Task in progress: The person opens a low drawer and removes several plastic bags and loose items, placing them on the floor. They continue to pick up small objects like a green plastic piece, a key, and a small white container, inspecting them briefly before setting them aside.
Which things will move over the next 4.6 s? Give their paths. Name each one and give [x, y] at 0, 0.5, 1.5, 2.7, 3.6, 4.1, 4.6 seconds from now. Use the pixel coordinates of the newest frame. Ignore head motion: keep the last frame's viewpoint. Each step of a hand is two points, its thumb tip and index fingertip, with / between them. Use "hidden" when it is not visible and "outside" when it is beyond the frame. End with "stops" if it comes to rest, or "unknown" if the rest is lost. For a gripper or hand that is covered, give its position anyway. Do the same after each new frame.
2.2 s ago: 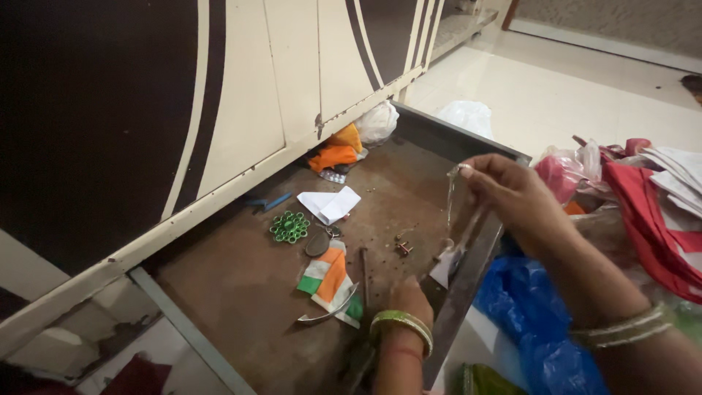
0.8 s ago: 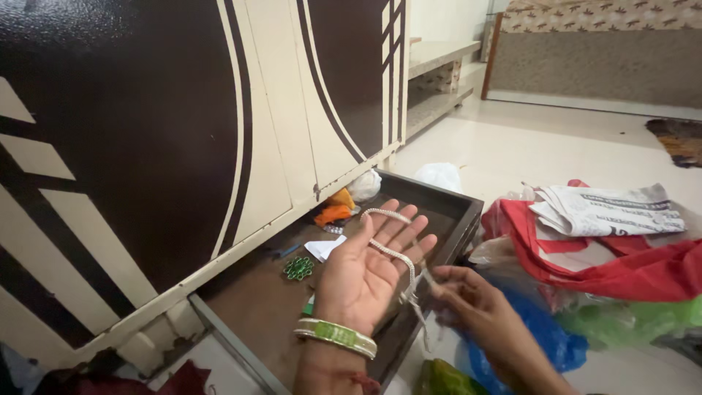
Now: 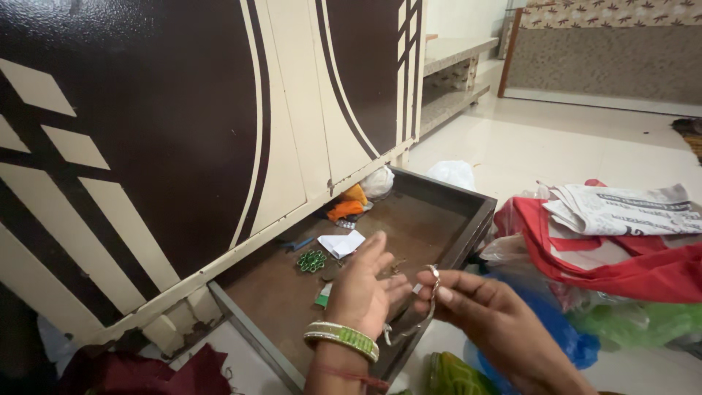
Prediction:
silver chain anklets: [423, 316] [468, 289] [420, 250] hidden hidden outside outside
left hand: [376, 238]/[381, 236] [446, 257]/[467, 286] [403, 246]/[415, 245] [569, 301]/[576, 295] outside [488, 280]/[493, 282] [365, 283]/[367, 282]
right hand: [446, 293]/[423, 286] [488, 248]/[462, 243] [507, 240]/[484, 258] [629, 312]/[605, 305] outside [504, 315]/[498, 283] [380, 313]/[381, 298]

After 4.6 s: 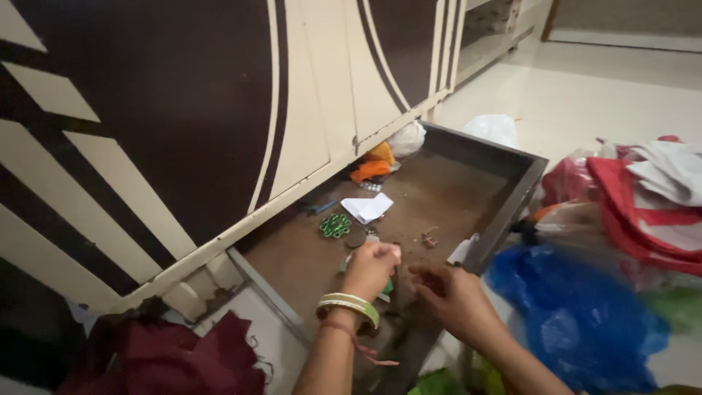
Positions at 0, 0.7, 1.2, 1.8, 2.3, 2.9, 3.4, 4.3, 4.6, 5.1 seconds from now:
small orange, white and green flag: [367, 269] [372, 261] [367, 272] [368, 275] [358, 220] [331, 204] [470, 202] hidden hidden hidden
dark metal tongs: [401, 275] [401, 275] [401, 275] [403, 279] [403, 290] [410, 229] [501, 216] [621, 345] [578, 313] [578, 313]
left hand: [397, 251]/[397, 250] [369, 271]/[372, 240] [377, 270]/[377, 273] [377, 282]/[376, 283] [356, 223]/[350, 226] [331, 202]/[324, 202] [519, 212]/[508, 198] [603, 307]/[591, 289] [549, 292]/[546, 278] [431, 293]/[430, 284]
right hand: [415, 287]/[416, 269] [406, 303]/[403, 291] [403, 302]/[400, 298] [396, 307]/[402, 308] [386, 304]/[382, 287] [407, 236]/[407, 230] [526, 202]/[520, 196] [587, 303]/[586, 295] [567, 298]/[557, 279] [443, 286]/[428, 258]

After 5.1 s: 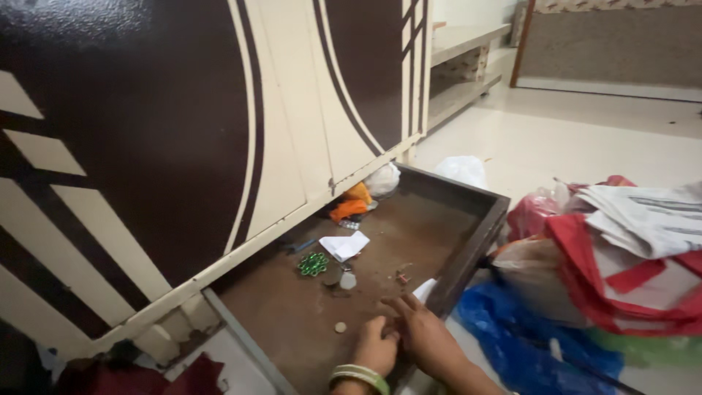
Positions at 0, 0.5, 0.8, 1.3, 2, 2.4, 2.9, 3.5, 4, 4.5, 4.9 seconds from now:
small translucent plastic container: [348, 281] [348, 281] [348, 281] [348, 281] [361, 282] [348, 264] [346, 260] [343, 257] [350, 274] [376, 294] [377, 298]
left hand: [395, 335]/[394, 326] [387, 322]/[382, 319] [408, 317]/[399, 324] [351, 292]/[353, 289] [342, 271]/[346, 265] [341, 265]/[343, 261] [344, 256]/[344, 253] [325, 255]/[334, 251] [333, 260]/[346, 255] [362, 270]/[370, 275] [361, 274]/[369, 283]
right hand: [399, 329]/[385, 301] [382, 335]/[379, 317] [388, 339]/[388, 327] [426, 299]/[425, 287] [362, 286]/[362, 266] [346, 272]/[345, 257] [343, 267]/[341, 254] [341, 262]/[340, 247] [377, 254]/[382, 244] [419, 281]/[424, 276] [414, 265]/[410, 262]

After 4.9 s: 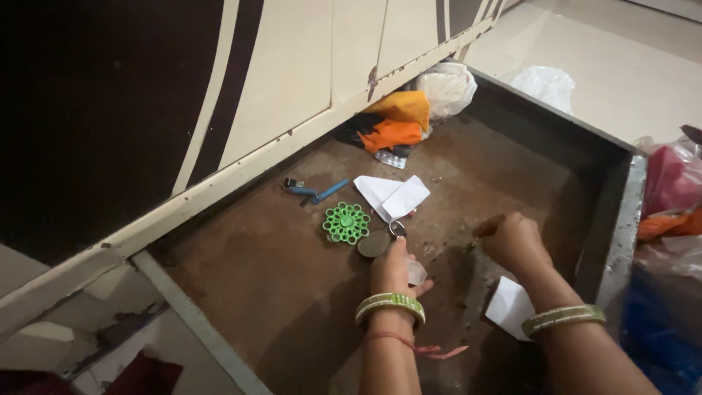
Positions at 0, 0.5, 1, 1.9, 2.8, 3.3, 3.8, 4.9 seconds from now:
small translucent plastic container: [415, 272] [412, 273] [408, 268] [402, 263] [407, 259] [402, 253] [407, 249] [424, 258]
left hand: [399, 238]/[405, 248] [398, 238]/[402, 246] [393, 235]/[398, 243] [392, 230]/[401, 246] [396, 232]/[400, 237] [388, 227]/[389, 227] [394, 224]/[391, 225] [412, 235]/[408, 235]
right hand: [488, 238]/[478, 230] [463, 247]/[461, 237] [459, 236]/[449, 220] [492, 252]/[491, 256] [438, 287]/[469, 329] [431, 260]/[443, 291] [459, 239]/[471, 238] [451, 251]/[443, 241]

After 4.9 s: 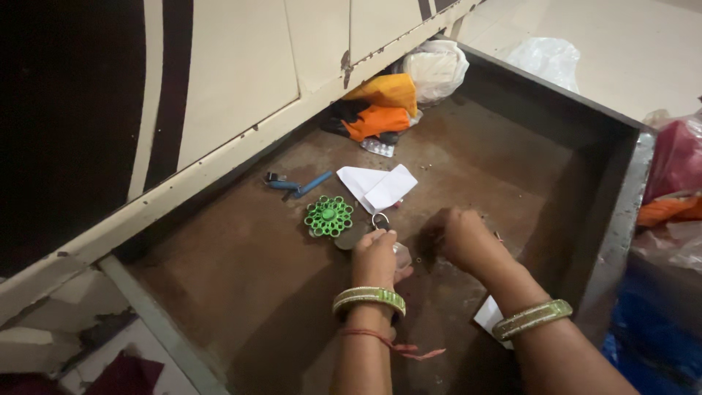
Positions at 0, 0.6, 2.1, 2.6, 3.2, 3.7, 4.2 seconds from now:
small translucent plastic container: [400, 257] [400, 253] [397, 258] [397, 256] [394, 255] [392, 256] [420, 236]
left hand: [392, 232]/[391, 231] [387, 229]/[390, 226] [383, 232]/[390, 234] [379, 227]/[386, 230] [377, 226]/[383, 229] [377, 229]/[383, 231] [400, 212]/[407, 210]
right hand: [432, 249]/[424, 238] [422, 253]/[420, 255] [415, 241]/[416, 234] [439, 234]/[433, 226] [427, 242]/[430, 241] [412, 238]/[420, 231] [500, 201]/[502, 206]

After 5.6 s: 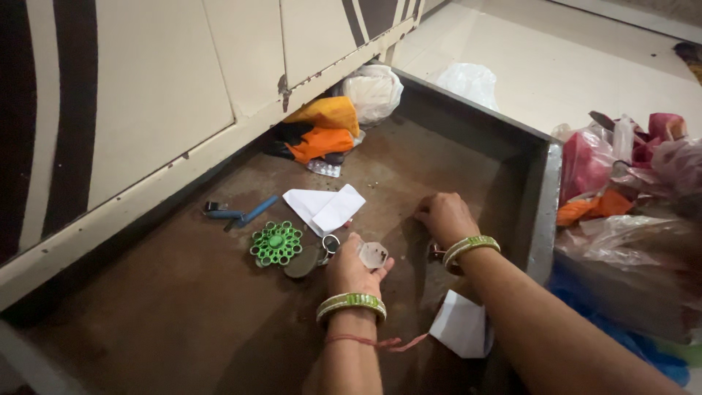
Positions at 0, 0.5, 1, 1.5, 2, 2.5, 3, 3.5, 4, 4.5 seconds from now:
small translucent plastic container: [373, 256] [369, 256] [364, 253] [352, 253] [339, 273] [344, 263] [346, 264] [348, 264] [340, 264] [340, 267]
left hand: [352, 234]/[359, 235] [349, 235]/[358, 238] [343, 232]/[351, 234] [331, 234]/[339, 232] [319, 253]/[326, 253] [325, 241]/[333, 240] [326, 242]/[332, 240] [326, 244]/[336, 240] [320, 243]/[327, 243] [320, 243]/[327, 246]
right hand: [420, 214]/[419, 211] [404, 207]/[411, 205] [404, 208]/[407, 212] [355, 233]/[363, 221] [382, 246]/[384, 239] [374, 259]/[375, 254] [369, 248]/[374, 243] [351, 244]/[348, 234] [391, 236]/[387, 213] [371, 262]/[359, 259]

